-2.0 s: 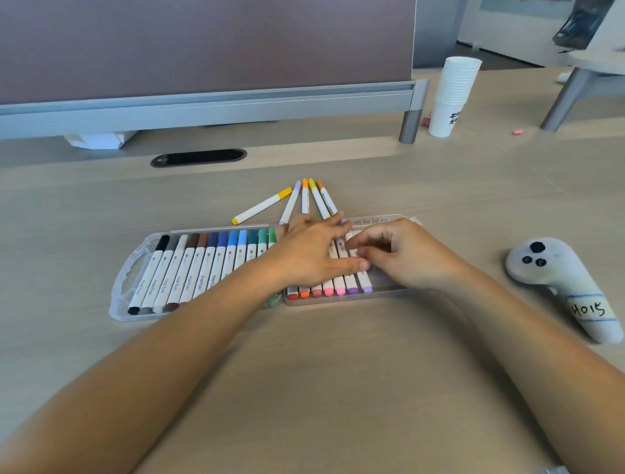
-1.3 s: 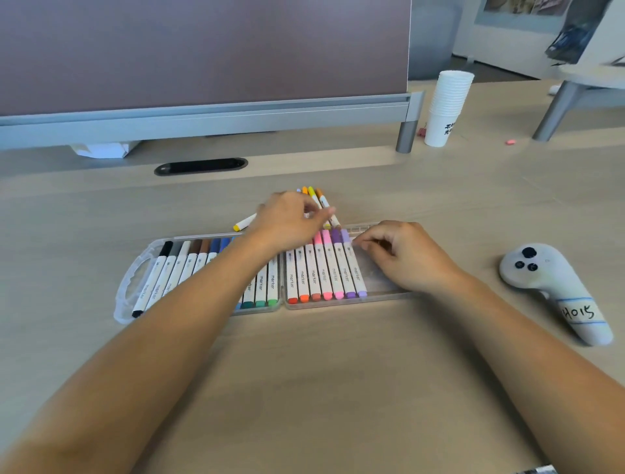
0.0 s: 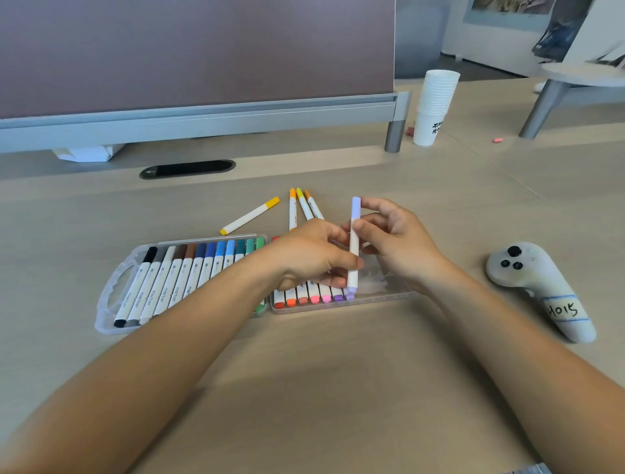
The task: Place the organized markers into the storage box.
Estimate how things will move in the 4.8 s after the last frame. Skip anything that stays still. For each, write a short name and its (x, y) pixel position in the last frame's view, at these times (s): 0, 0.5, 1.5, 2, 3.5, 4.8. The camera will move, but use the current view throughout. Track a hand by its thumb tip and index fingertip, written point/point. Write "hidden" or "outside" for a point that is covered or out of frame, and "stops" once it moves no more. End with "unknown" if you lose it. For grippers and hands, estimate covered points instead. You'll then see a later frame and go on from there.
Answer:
lavender-capped marker: (353, 244) (352, 251) (344, 265) (291, 263) stops
ochre-brown-capped marker: (315, 208) (315, 208) (315, 208) (315, 208) (349, 185) (324, 259)
left hand: (358, 267)/(361, 255) (366, 263)/(354, 263) (361, 259)/(354, 235) (365, 266)/(351, 236) (331, 263)/(323, 233) (348, 266)/(339, 234)
right hand: (353, 221)/(352, 201) (353, 230)/(352, 201) (361, 241)/(347, 236) (371, 234)/(353, 235) (350, 189)/(352, 191) (339, 233)/(343, 239)

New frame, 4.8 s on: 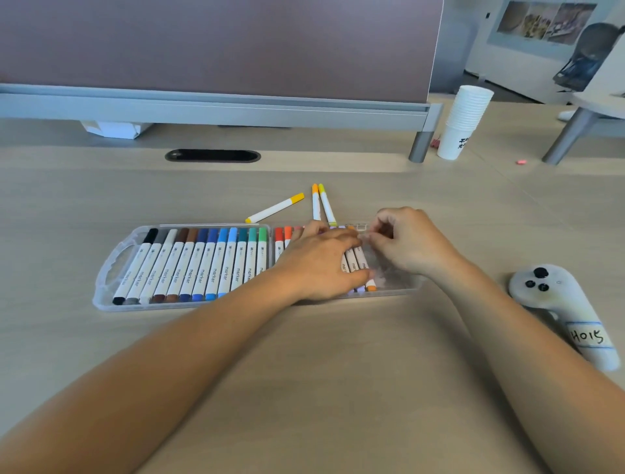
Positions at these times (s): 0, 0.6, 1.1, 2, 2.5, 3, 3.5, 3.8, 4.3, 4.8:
ochre-brown-capped marker: (361, 258) (347, 259) stops
orange-capped marker: (315, 203) (309, 211) (345, 201) (361, 252) (362, 262) (361, 264) (342, 261) stops
golden-yellow-capped marker: (274, 208) (274, 208) (274, 208) (274, 208) (274, 208) (274, 208) (290, 202) (323, 178) (362, 211) (358, 209)
left hand: (373, 268)/(365, 236) (358, 268)/(355, 240) (318, 210)/(325, 210) (357, 211)/(361, 207) (358, 224)/(356, 213) (358, 233)/(357, 238) (274, 203)/(283, 197) (315, 182)/(315, 161) (353, 215)/(357, 196) (350, 197)/(344, 187)
right hand: (365, 235)/(369, 241) (307, 203)/(311, 193) (346, 202)/(353, 199) (361, 258)/(368, 237) (355, 264)/(358, 250) (356, 258)/(352, 259) (349, 255)/(337, 253) (363, 242)/(350, 233) (355, 246)/(360, 213) (360, 236)/(363, 227)

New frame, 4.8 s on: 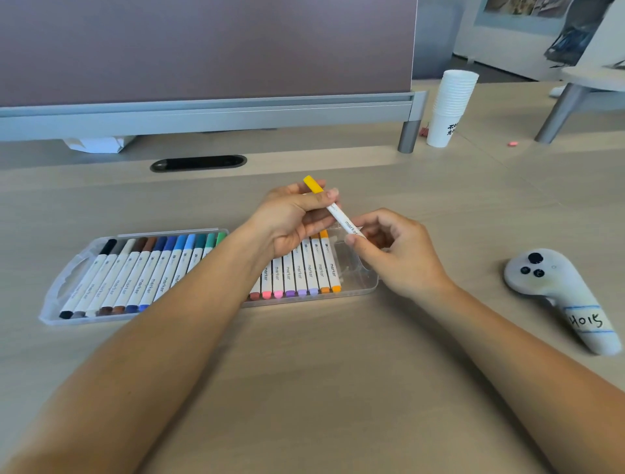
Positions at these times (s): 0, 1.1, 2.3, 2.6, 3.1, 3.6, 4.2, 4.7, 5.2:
golden-yellow-capped marker: (336, 210) (341, 262) (347, 265) stops
lime-yellow-capped marker: (300, 196) (300, 196) (335, 204) (352, 216) (347, 230) (351, 241) (351, 252) (352, 259) (343, 248)
left hand: (334, 196)/(328, 186) (343, 233)/(332, 227) (334, 204)/(336, 204) (357, 216)/(342, 203) (349, 208)/(333, 189) (355, 217)/(345, 194) (355, 230)/(343, 213) (349, 233)/(343, 219) (327, 234)/(329, 215)
right hand: (346, 235)/(349, 226) (339, 273)/(345, 275) (349, 241)/(352, 244) (340, 250)/(365, 253) (350, 256)/(349, 234) (348, 262)/(347, 247) (341, 274)/(335, 247) (344, 273)/(338, 249) (337, 259)/(331, 240)

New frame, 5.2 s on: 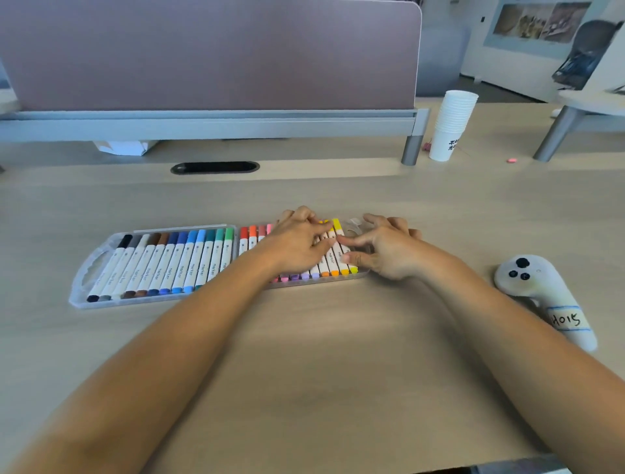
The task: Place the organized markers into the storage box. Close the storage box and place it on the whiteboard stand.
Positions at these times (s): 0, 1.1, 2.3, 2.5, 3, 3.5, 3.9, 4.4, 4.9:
lavender-capped marker: (313, 270) (313, 270) (313, 270) (313, 270) (313, 270) (313, 270) (307, 221) hidden hidden
ochre-brown-capped marker: (322, 265) (322, 265) (322, 265) (322, 265) (322, 265) (322, 265) (316, 215) hidden hidden
orange-capped marker: (330, 257) (330, 257) (330, 257) (330, 257) (330, 257) (330, 257) (322, 204) hidden hidden
golden-yellow-capped marker: (338, 252) (338, 252) (338, 252) (338, 252) (338, 252) (338, 252) (327, 209) hidden hidden
lime-yellow-capped marker: (345, 246) (336, 213) (336, 213) (336, 213) (336, 213) (336, 213) (340, 197) (305, 176) (268, 154)
clear plastic marker storage box: (233, 258) (233, 258) (233, 258) (233, 258) (233, 258) (242, 230) (232, 232) (200, 186) (193, 161)
left hand: (331, 234)/(333, 217) (236, 219)/(226, 199) (204, 221)/(187, 201) (224, 222)/(219, 202) (242, 226)/(241, 206) (159, 218)/(117, 229) (142, 193)/(130, 208) (199, 91)/(209, 104) (224, 147)/(221, 121)
right hand: (340, 257)/(335, 240) (239, 223)/(253, 199) (285, 217)/(308, 194) (273, 220)/(284, 196) (255, 229)/(257, 207) (318, 227)/(347, 213) (323, 207)/(347, 198) (262, 115)/(273, 106) (256, 116)/(252, 88)

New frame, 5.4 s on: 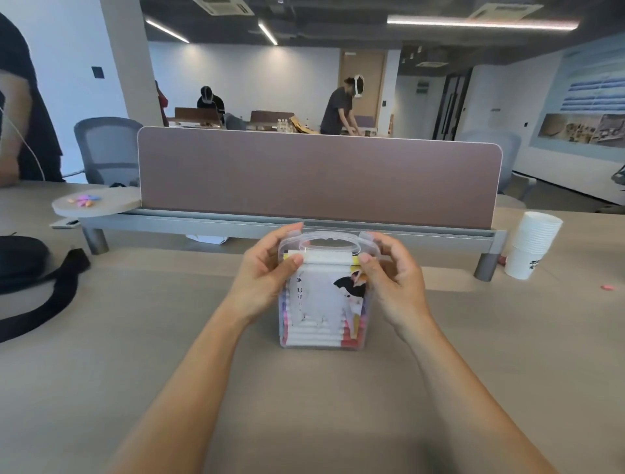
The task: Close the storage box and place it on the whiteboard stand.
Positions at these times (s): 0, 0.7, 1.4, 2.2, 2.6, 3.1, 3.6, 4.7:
lime-yellow-capped marker: (325, 259) (334, 259) (335, 259) (323, 253) (272, 288) (271, 287) (423, 250) hidden
clear plastic marker storage box: (326, 292) (334, 291) (334, 292) (324, 288) (323, 304) (334, 275) (551, 265) hidden
left hand: (300, 257)/(302, 228) (311, 260)/(310, 231) (309, 261)/(310, 232) (301, 266)/(296, 231) (301, 262)/(289, 255) (308, 284)/(290, 252) (482, 251)/(435, 205) unknown
right hand: (362, 256)/(367, 236) (363, 258)/(370, 228) (366, 257)/(368, 233) (346, 327)/(344, 306) (374, 270)/(388, 253) (380, 263)/(380, 267) outside unknown

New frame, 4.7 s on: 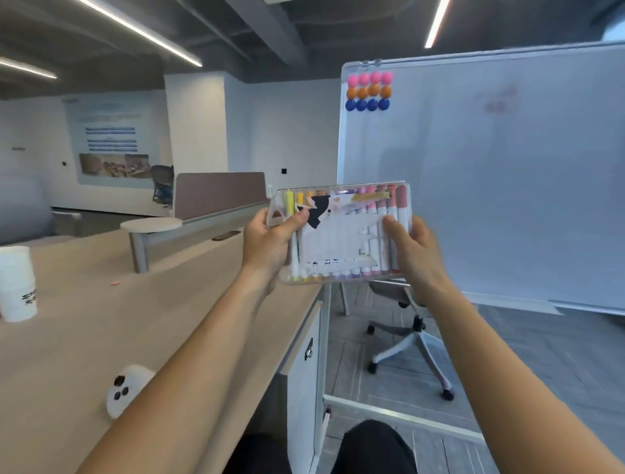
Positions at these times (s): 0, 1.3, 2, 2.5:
lime-yellow-capped marker: (293, 236) (482, 262) (481, 275) (479, 278)
clear plastic marker storage box: (341, 233) (520, 261) (513, 278) (512, 281)
left hand: (307, 213)/(297, 211) (500, 271)/(465, 243) (489, 284)/(463, 263) (484, 289)/(460, 263)
right hand: (387, 218)/(386, 220) (559, 250)/(572, 248) (552, 273)/(561, 267) (549, 281)/(557, 276)

